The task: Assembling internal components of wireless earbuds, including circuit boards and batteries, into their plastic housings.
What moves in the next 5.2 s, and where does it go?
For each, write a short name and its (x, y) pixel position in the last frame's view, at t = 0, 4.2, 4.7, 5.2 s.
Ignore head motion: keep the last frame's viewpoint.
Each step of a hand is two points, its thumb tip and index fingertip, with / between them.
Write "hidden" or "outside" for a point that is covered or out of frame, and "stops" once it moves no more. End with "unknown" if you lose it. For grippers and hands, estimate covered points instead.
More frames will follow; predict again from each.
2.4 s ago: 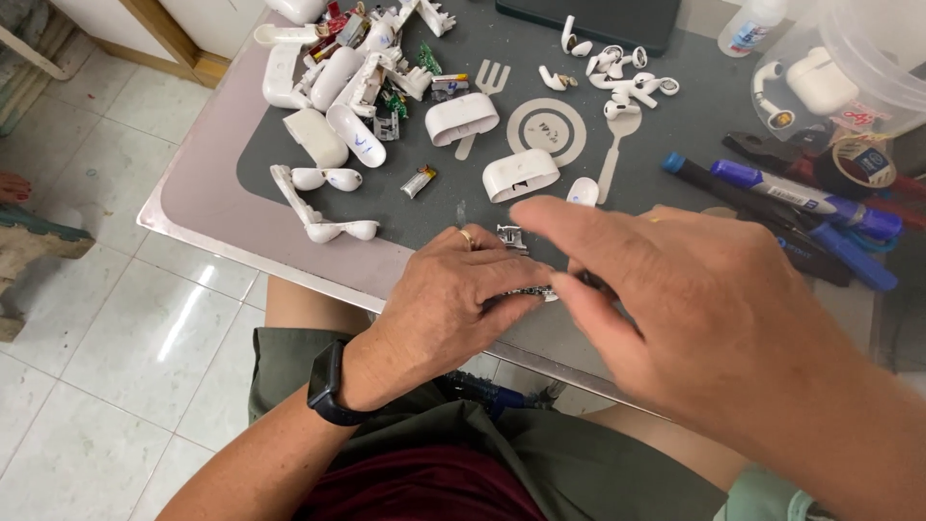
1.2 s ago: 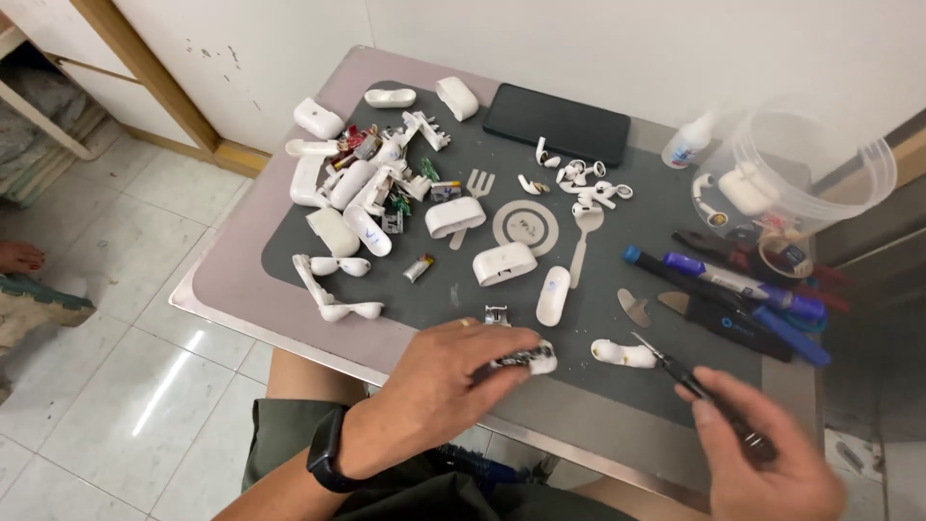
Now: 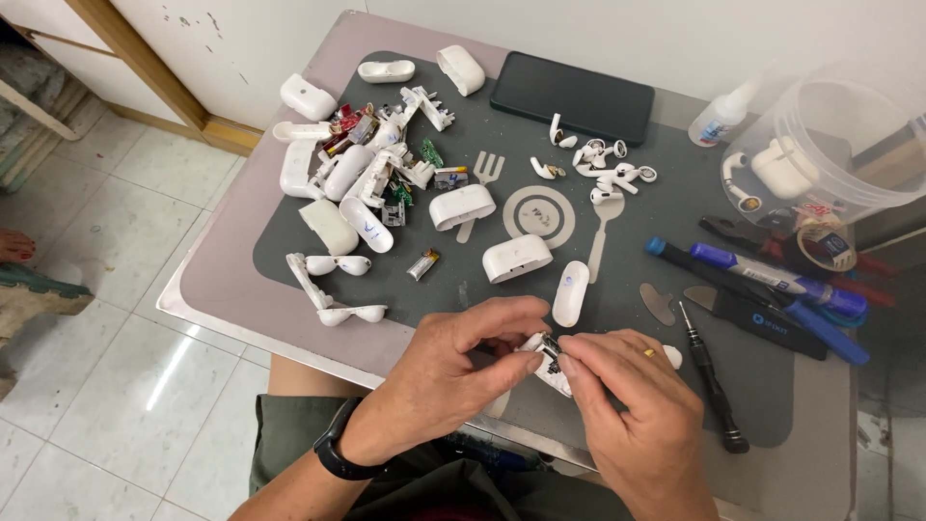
black precision screwdriver: (710, 379) hidden (852, 444) (665, 444)
left hand: (537, 360)/(549, 307) (536, 201)/(516, 201) (546, 197)/(546, 201) (459, 362)/(442, 370)

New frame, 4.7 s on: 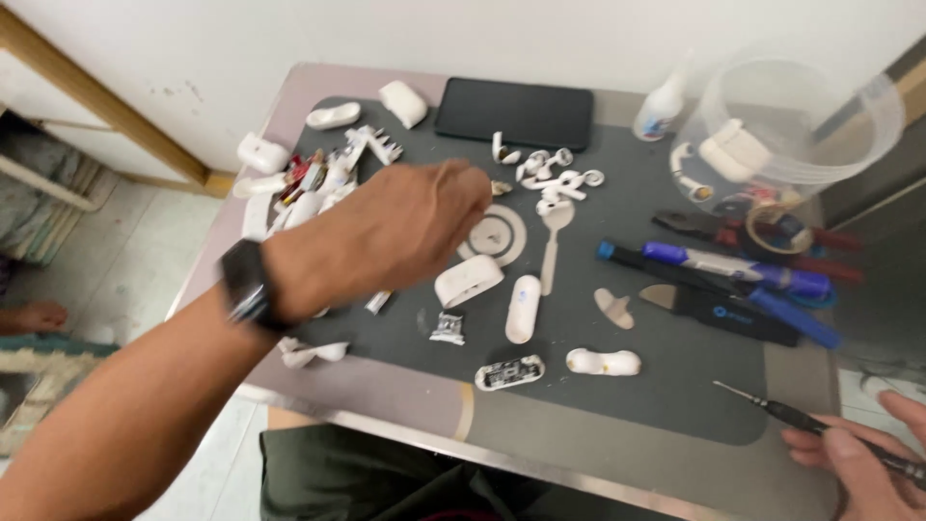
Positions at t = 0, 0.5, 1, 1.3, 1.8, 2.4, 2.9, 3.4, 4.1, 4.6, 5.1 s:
black precision screwdriver: (817, 426) (637, 441) (566, 453) (558, 449) (525, 440) (523, 439) (523, 439) (520, 440) (517, 440) (520, 440) (529, 440)
left hand: (466, 218)/(468, 221) (413, 385)/(398, 394) (434, 393)/(423, 407) (401, 402)/(409, 386) (412, 402)/(426, 387) (410, 406)/(422, 393) (419, 410)/(425, 394) (410, 405)/(419, 401) (410, 402)/(423, 397) (409, 403)/(421, 396) (435, 413)/(436, 395)
right hand: (832, 419)/(894, 384) (618, 441)/(584, 434) (562, 442)/(580, 402) (552, 447)/(578, 396) (518, 439)/(546, 390) (517, 431)/(541, 391) (521, 432)/(545, 392) (518, 433)/(543, 392) (516, 431)/(541, 394) (518, 433)/(544, 394) (530, 428)/(556, 387)

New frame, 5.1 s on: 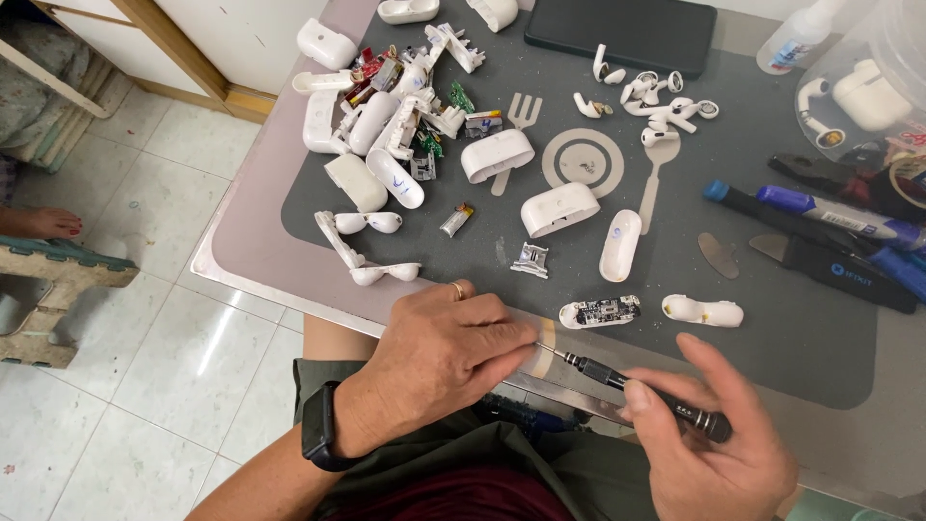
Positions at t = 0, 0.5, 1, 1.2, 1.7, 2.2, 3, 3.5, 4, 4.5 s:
black precision screwdriver: (637, 388) (640, 392) (637, 391) (639, 393) (634, 394) (632, 391) (708, 365) (687, 354) (673, 350) (688, 374)
left hand: (536, 349)/(536, 331) (533, 343)/(535, 332) (534, 343)/(532, 338) (532, 342)/(529, 338) (531, 341)/(527, 339) (527, 341)/(524, 339) (583, 343)/(569, 296) (573, 327)/(568, 300) stops
right hand: (639, 376)/(675, 335) (641, 381)/(678, 340) (635, 380)/(675, 340) (635, 380)/(676, 339) (630, 386)/(669, 342) (612, 387)/(667, 328) (693, 352)/(711, 254) (682, 329)/(679, 255) (669, 342)/(655, 261) (688, 356)/(671, 281)

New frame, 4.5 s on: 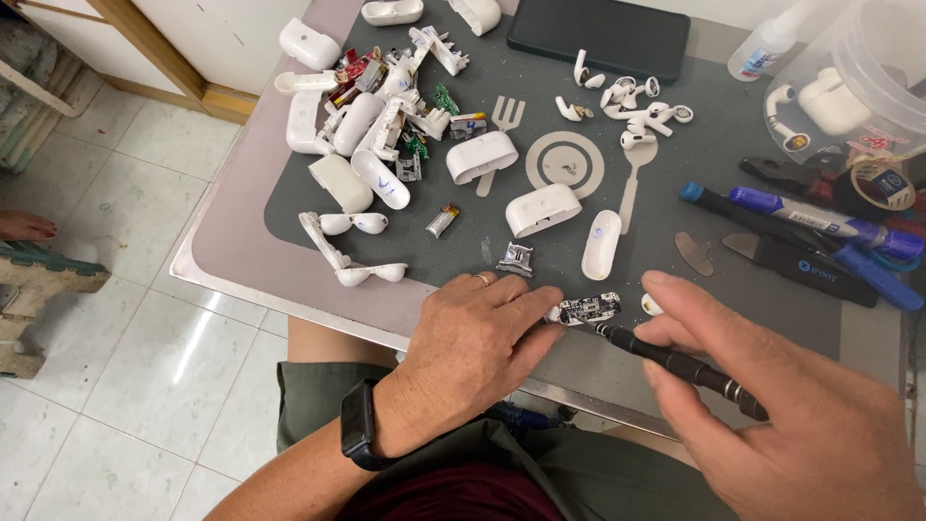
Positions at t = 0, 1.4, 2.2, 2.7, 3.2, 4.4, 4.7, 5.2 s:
black precision screwdriver: (673, 365) (640, 362) (624, 331) (615, 313) (619, 302) (603, 307) stops
white case insert with circuit board and battery: (584, 308) (582, 312) (572, 312) (566, 312) hidden (571, 315) stops
left hand: (560, 323)/(558, 296) (561, 325)/(560, 299) (563, 324)/(549, 310) (567, 323)/(570, 288) (564, 320)/(570, 297) stops
right hand: (672, 348)/(656, 275) (663, 366)/(619, 295) (626, 347)/(553, 293) (575, 332)/(563, 274) (573, 313)/(679, 311) (602, 311)/(549, 263) (596, 319)/(627, 303) (566, 322)/(666, 320)

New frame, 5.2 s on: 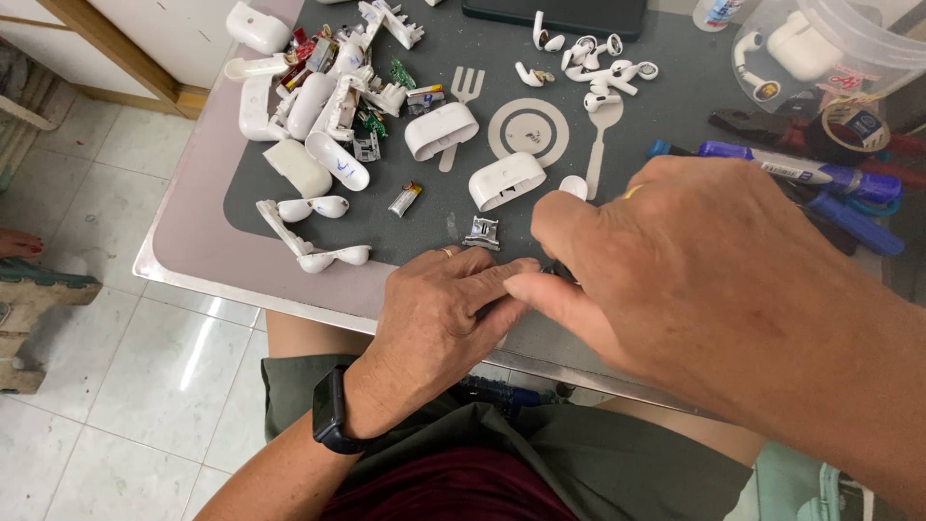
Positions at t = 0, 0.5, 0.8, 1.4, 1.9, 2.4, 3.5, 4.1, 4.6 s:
black precision screwdriver: (556, 269) (550, 272) (586, 288) (741, 289) (754, 278) stops
white case insert with circuit board and battery: (526, 284) (524, 285) (523, 285) (545, 266) (545, 303) (556, 299) (544, 287) stops
small metal hinge: (482, 233) (482, 233) (482, 233) (482, 233) (482, 233) (482, 233) (482, 233) (495, 246) (483, 251)
left hand: (526, 291)/(534, 264) (528, 293)/(536, 263) (534, 296)/(537, 258) (522, 294)/(527, 258) (507, 300)/(525, 298) (522, 298)/(534, 282) (523, 299)/(514, 262) (484, 255)/(493, 235) (480, 267)/(478, 229)
right hand: (521, 290)/(614, 278) (520, 290)/(595, 275) (549, 275)/(609, 291) (748, 308)/(747, 306) (563, 332)/(586, 281) (572, 328)/(589, 283) (757, 373)/(749, 342) (680, 405)/(642, 352) (747, 336)/(741, 297)

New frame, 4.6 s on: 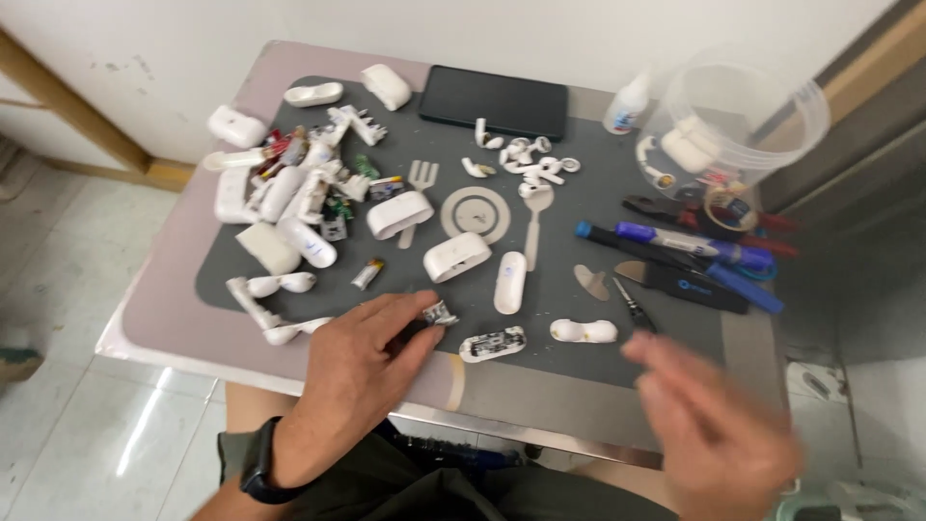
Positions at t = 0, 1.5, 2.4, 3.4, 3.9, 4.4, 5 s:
small metal hinge: (438, 314) (404, 307) (407, 303) (400, 305) (401, 303) (443, 298) (473, 276)
white oval case lid: (509, 282) (497, 281) (503, 272) (498, 263) (490, 261) (495, 277) (501, 279)
left hand: (436, 328)/(434, 295) (399, 324)/(393, 287) (403, 319)/(406, 289) (397, 323)/(396, 291) (395, 323)/(392, 291) (441, 315)/(443, 291) (474, 296)/(476, 263)
right hand: (655, 380)/(647, 347) (516, 271)/(523, 228) (513, 252)/(503, 244) (523, 253)/(512, 245) (518, 266)/(508, 247) (510, 261)/(495, 245) (508, 257)/(499, 261)

